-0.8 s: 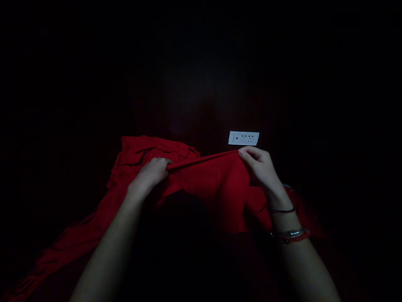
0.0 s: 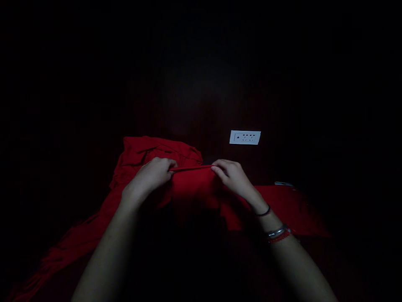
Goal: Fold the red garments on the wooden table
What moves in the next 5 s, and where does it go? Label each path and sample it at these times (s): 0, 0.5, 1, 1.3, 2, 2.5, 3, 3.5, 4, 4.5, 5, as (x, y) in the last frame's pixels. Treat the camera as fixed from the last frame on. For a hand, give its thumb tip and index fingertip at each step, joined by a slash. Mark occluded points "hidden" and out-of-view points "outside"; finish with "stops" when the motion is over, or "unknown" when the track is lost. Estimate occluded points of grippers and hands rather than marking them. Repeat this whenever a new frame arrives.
red fringed shawl: (196, 193) (200, 201) (211, 175) (210, 183) (201, 180) (201, 190) (212, 177) (214, 184) (193, 193) (194, 184) (211, 198)
left hand: (170, 172)/(175, 172) (171, 175)/(181, 172) (165, 170)/(170, 169) (174, 172)/(177, 170) (162, 169)/(161, 171) (192, 168)/(195, 169) (169, 161)/(172, 160) (200, 169)/(204, 168) (150, 167)/(148, 158) (157, 155)/(159, 158) (200, 180)/(203, 178)
right hand: (212, 168)/(210, 172) (212, 183)/(209, 166) (247, 154)/(241, 152) (245, 168)/(241, 161) (242, 163)/(244, 161) (206, 175)/(207, 174) (245, 156)/(247, 158) (225, 163)/(226, 166) (214, 185)/(216, 187) (225, 185)/(231, 187) (216, 182)/(221, 185)

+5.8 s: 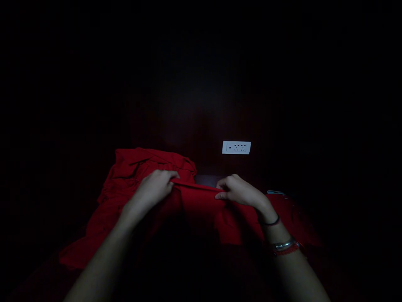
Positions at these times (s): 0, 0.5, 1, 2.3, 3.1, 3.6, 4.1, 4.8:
red fringed shawl: (196, 208) (212, 214) (187, 206) (179, 211) (176, 207) (197, 214) (200, 206) (191, 215)
left hand: (170, 182)/(177, 179) (197, 215)/(201, 184) (150, 178)/(151, 175) (152, 178)/(153, 173) (136, 178)/(135, 174) (176, 187)/(181, 185) (179, 186)/(180, 188) (193, 186)/(189, 190)
right hand: (217, 196)/(221, 198) (215, 191)/(214, 194) (221, 192)/(222, 194) (200, 189)/(196, 191) (216, 196)/(220, 197) (218, 194)/(222, 197) (235, 191)/(231, 180) (197, 197)/(198, 190)

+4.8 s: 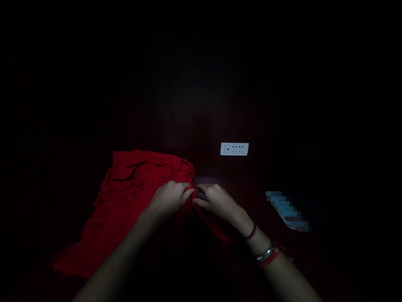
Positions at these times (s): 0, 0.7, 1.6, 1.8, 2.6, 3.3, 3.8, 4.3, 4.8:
red fringed shawl: (188, 218) (191, 208) (213, 206) (214, 216) (213, 211) (190, 214) (209, 181) (190, 205) (210, 190)
left hand: (191, 189)/(187, 192) (182, 179)/(177, 182) (190, 191)/(187, 195) (199, 192)/(198, 199) (196, 202)/(195, 198) (186, 192)/(186, 194) (152, 181)/(154, 181) (177, 188)/(176, 190) (165, 183)/(163, 183)
right hand: (195, 200)/(196, 192) (214, 187)/(214, 190) (303, 156)/(300, 157) unknown

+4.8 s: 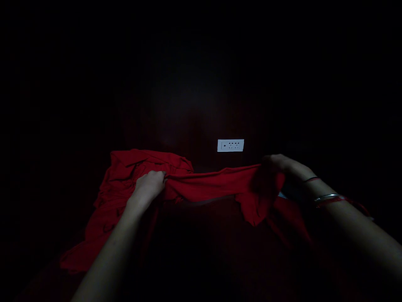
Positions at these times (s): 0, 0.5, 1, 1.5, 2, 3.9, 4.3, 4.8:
red fringed shawl: (210, 185) (203, 186) (204, 205) (201, 195) (217, 198) (183, 200) (208, 203) (191, 203)
left hand: (166, 179)/(164, 180) (177, 184)/(176, 185) (180, 189)/(177, 185) (179, 180)/(174, 188) (206, 197)/(204, 197) (131, 183)/(129, 183) (200, 195)/(197, 188) (121, 178)/(125, 175)
right hand: (267, 170)/(260, 162) (226, 159)/(223, 161) (233, 183)/(226, 171) (227, 169)/(221, 166) (216, 169)/(217, 173) (225, 191)/(230, 190) (213, 188)/(217, 188) (243, 188)/(243, 187)

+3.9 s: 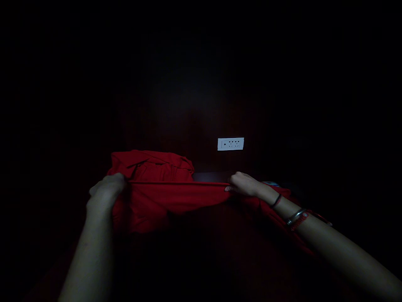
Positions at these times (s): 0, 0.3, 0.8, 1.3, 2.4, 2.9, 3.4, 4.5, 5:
red fringed shawl: (185, 199) (210, 201) (194, 202) (193, 207) (196, 201) (196, 199) (190, 207) (205, 203) (206, 183)
left hand: (133, 183)/(132, 183) (203, 193)/(200, 186) (124, 178)/(128, 176) (144, 189)/(147, 186) (167, 198)/(165, 178) (170, 178)/(171, 179) (133, 187)/(127, 174) (172, 168)/(171, 173) (169, 169)/(168, 172)
right hand: (227, 189)/(232, 188) (215, 186)/(219, 186) (245, 186)/(245, 185) (183, 205)/(179, 187) (200, 180)/(198, 182) (216, 190)/(219, 190) (242, 184)/(240, 186) (246, 195)/(248, 198) (272, 149)/(275, 151)

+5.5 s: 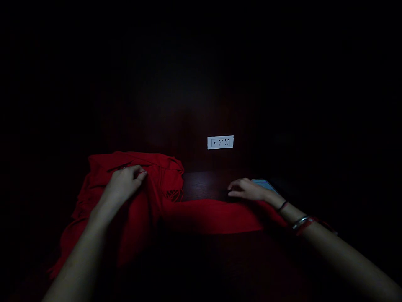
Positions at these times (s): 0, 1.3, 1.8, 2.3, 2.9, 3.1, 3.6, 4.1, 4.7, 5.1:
red fringed shawl: (192, 216) (185, 214) (197, 214) (200, 214) (201, 213) (201, 213) (198, 213) (199, 214) (195, 210) (197, 227)
left hand: (145, 172)/(143, 175) (137, 177)/(131, 177) (186, 223)/(189, 216) (198, 229)/(199, 219) (190, 229)/(197, 219) (187, 225)/(194, 220) (174, 213)/(182, 208) (161, 204)/(165, 201) (162, 179)/(159, 187) (197, 219)/(195, 208)

